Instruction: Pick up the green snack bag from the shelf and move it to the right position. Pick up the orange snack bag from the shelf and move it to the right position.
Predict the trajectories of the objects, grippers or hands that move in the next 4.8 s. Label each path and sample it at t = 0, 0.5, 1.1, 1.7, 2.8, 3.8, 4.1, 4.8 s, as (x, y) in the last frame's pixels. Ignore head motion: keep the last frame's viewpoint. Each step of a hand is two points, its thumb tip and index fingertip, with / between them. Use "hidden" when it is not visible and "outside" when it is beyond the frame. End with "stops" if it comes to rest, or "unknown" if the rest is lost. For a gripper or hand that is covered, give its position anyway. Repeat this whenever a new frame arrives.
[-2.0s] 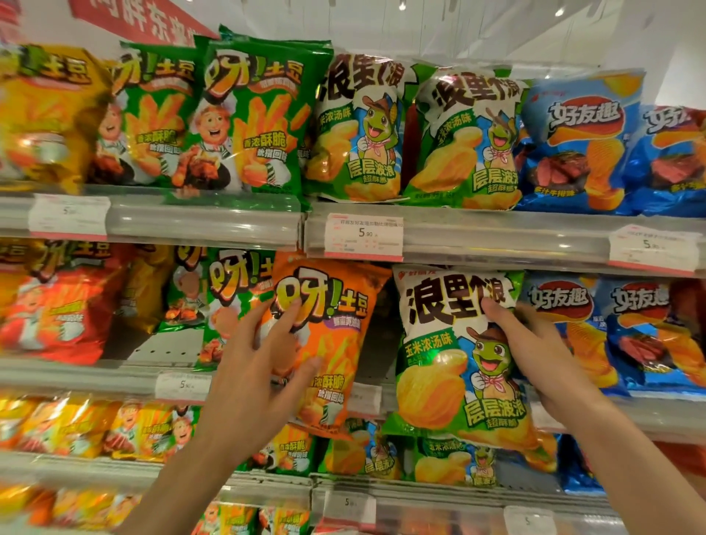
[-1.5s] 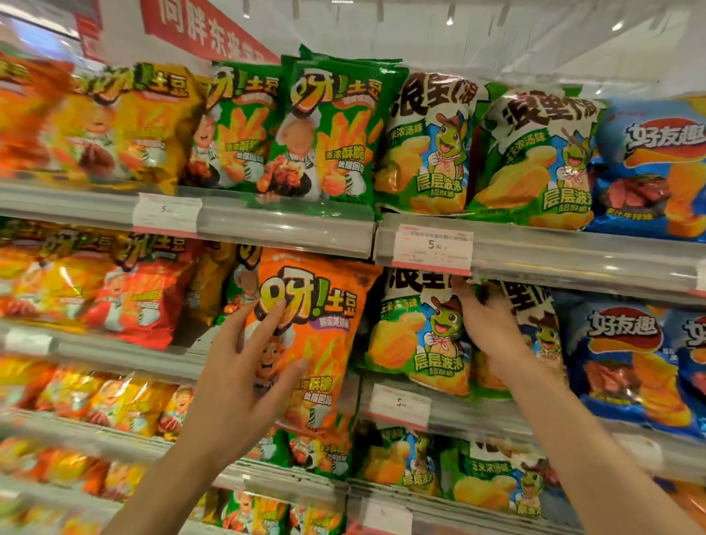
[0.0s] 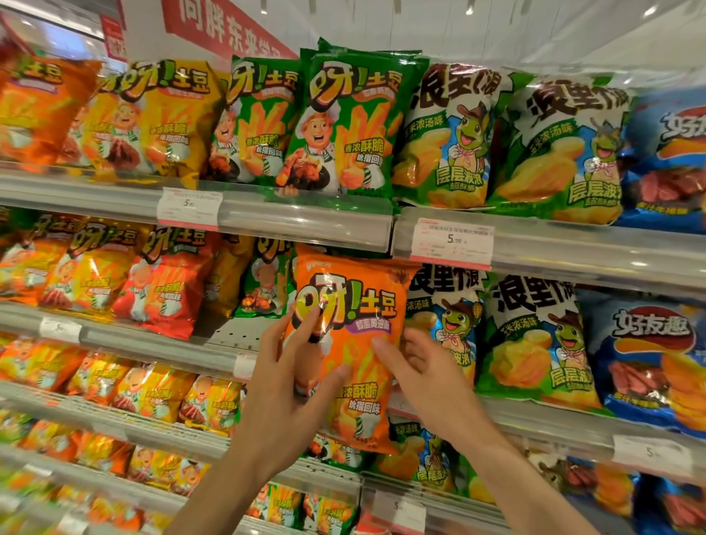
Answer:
orange potato stick bag: (347, 344) (328, 347) (205, 303) (234, 288) (212, 286) stops
left hand: (345, 375)/(319, 305) (278, 334)/(272, 294) (161, 282)/(173, 250) (193, 325)/(207, 274) (174, 302)/(184, 267) (175, 307)/(188, 268) (197, 316)/(213, 286) (188, 311)/(199, 274)
right hand: (376, 342)/(378, 339) (357, 347)/(359, 337) (227, 293)/(256, 285) (257, 266)/(279, 264) (198, 320)/(222, 264) (201, 315)/(229, 267) (213, 309)/(250, 267) (219, 310)/(254, 269)

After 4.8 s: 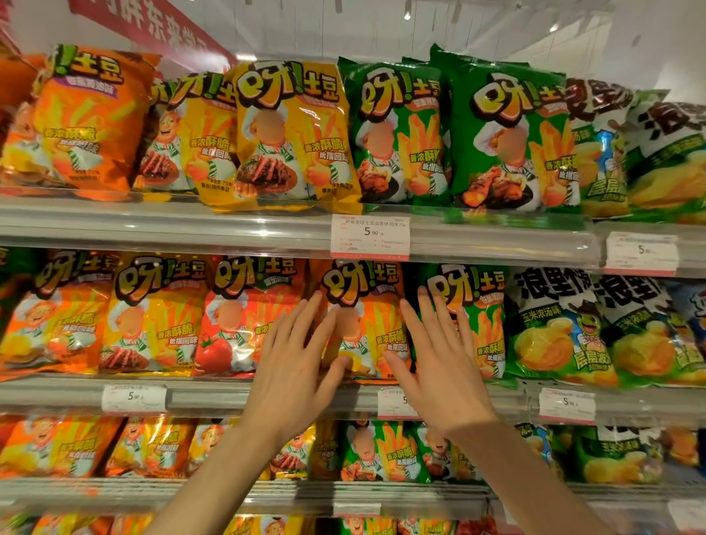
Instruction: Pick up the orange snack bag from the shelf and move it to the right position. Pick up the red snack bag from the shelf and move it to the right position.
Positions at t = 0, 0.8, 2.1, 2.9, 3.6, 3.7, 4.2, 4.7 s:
red potato stick bag: (252, 315) (250, 313) (181, 350) outside outside outside outside outside
left hand: (345, 354)/(334, 309) (227, 314)/(203, 297) (144, 364)/(109, 330) outside outside outside outside outside
right hand: (388, 348)/(408, 297) (261, 315)/(296, 275) (205, 375)/(231, 312) outside outside outside outside outside

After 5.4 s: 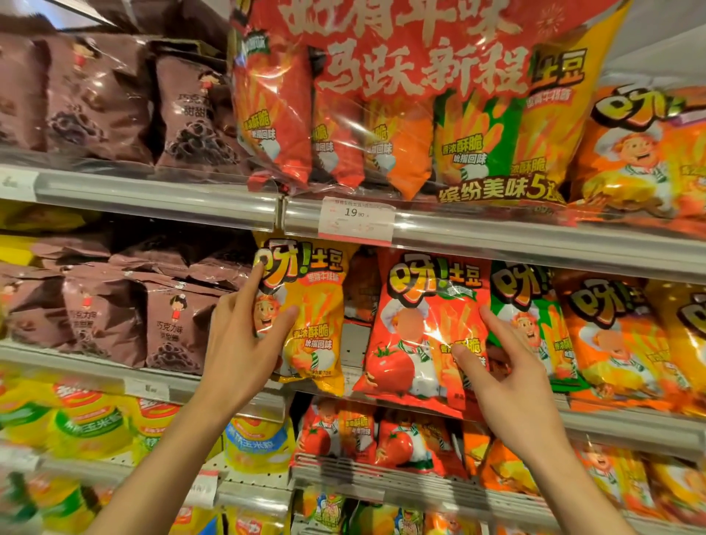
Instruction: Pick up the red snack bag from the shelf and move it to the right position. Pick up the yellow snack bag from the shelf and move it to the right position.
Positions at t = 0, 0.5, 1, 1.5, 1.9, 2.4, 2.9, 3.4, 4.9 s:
red potato stick bag: (427, 331) (349, 300) (343, 299) (345, 299) (339, 301) stops
yellow potato stick bag: (302, 311) (232, 334) (243, 338) (250, 340) (271, 339) (376, 367) (578, 401) outside outside
left hand: (289, 307)/(253, 259) (218, 341)/(176, 289) (227, 346)/(185, 291) (232, 351)/(191, 295) (252, 360)/(212, 302) (366, 391)/(333, 321) (601, 428)/(542, 337) outside outside
right hand: (455, 347)/(478, 302) (365, 304)/(392, 276) (334, 328)/(352, 291) (331, 330)/(345, 291) (333, 323)/(348, 294) (411, 345)/(417, 321) (621, 373)/(618, 349) outside outside

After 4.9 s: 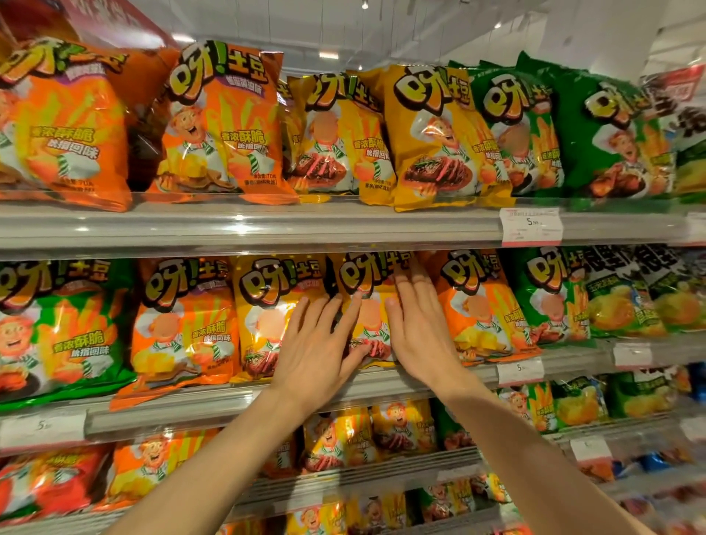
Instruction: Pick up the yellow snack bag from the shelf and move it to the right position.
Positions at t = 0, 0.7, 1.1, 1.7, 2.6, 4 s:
yellow potato stick bag: (375, 309) (377, 310) (391, 309) stops
green potato stick bag: (57, 329) (57, 329) (57, 329) (57, 330) outside (614, 382)
left hand: (366, 340)/(352, 294) (315, 336)/(309, 295) (112, 342)/(90, 298) (3, 320)/outside outside (626, 395)/(580, 370)
right hand: (394, 299)/(400, 275) (374, 308)/(385, 276) (217, 315)/(242, 267) (54, 324)/(120, 308) (19, 354)/(94, 327) (681, 398)/(661, 373)

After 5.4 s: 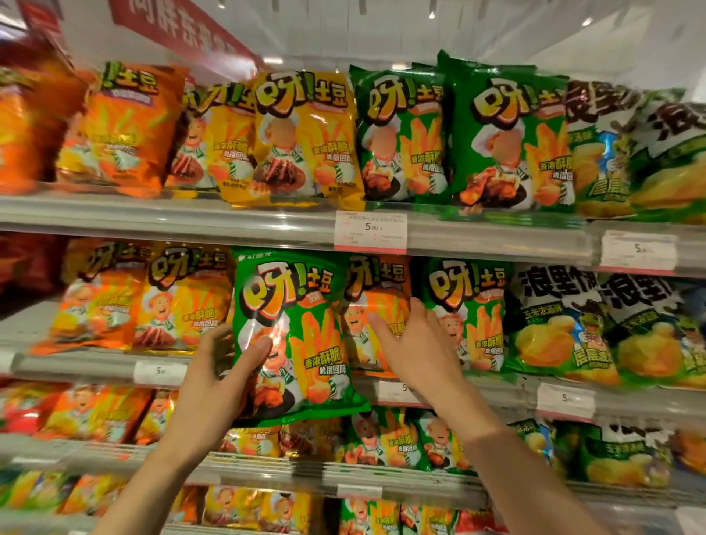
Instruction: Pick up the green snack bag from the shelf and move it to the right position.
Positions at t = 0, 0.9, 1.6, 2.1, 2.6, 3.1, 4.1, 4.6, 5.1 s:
orange potato stick bag: (377, 312) (377, 321) (445, 353) (486, 359) (484, 363) (472, 358) (462, 358) (412, 370) (182, 381)
green potato stick bag: (292, 334) (239, 334) (306, 335) (358, 310) (367, 308) (371, 308) (359, 297) stops
left hand: (267, 340)/(249, 323) (199, 345)/(181, 327) (277, 353)/(258, 322) (345, 302)/(330, 292) (359, 309)/(329, 273) (361, 308)/(350, 276) (415, 353)/(403, 319) (373, 369)/(360, 336) (115, 386)/(122, 360)
right hand: (372, 311)/(413, 297) (380, 322)/(413, 291) (453, 392)/(495, 347) (486, 399)/(535, 357) (490, 405)/(539, 364) (483, 394)/(525, 354) (485, 396)/(522, 348) (433, 421)/(473, 360) (167, 433)/(225, 362)

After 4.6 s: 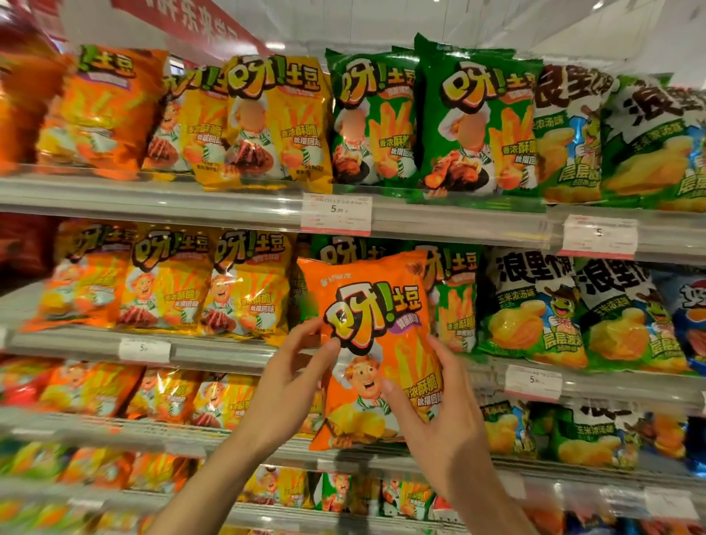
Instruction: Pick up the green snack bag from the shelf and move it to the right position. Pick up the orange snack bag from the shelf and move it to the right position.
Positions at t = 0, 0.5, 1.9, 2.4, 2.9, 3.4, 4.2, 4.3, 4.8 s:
orange potato stick bag: (375, 347) (153, 353) (0, 269) (22, 267) (20, 269) (28, 270) stops
left hand: (331, 344)/(326, 314) (87, 355)/(95, 332) outside outside outside outside outside outside outside
right hand: (386, 393)/(427, 337) (133, 398)/(191, 335) outside/(37, 248) outside/(46, 249) outside/(23, 259) outside/(29, 260) outside/(16, 248) outside outside

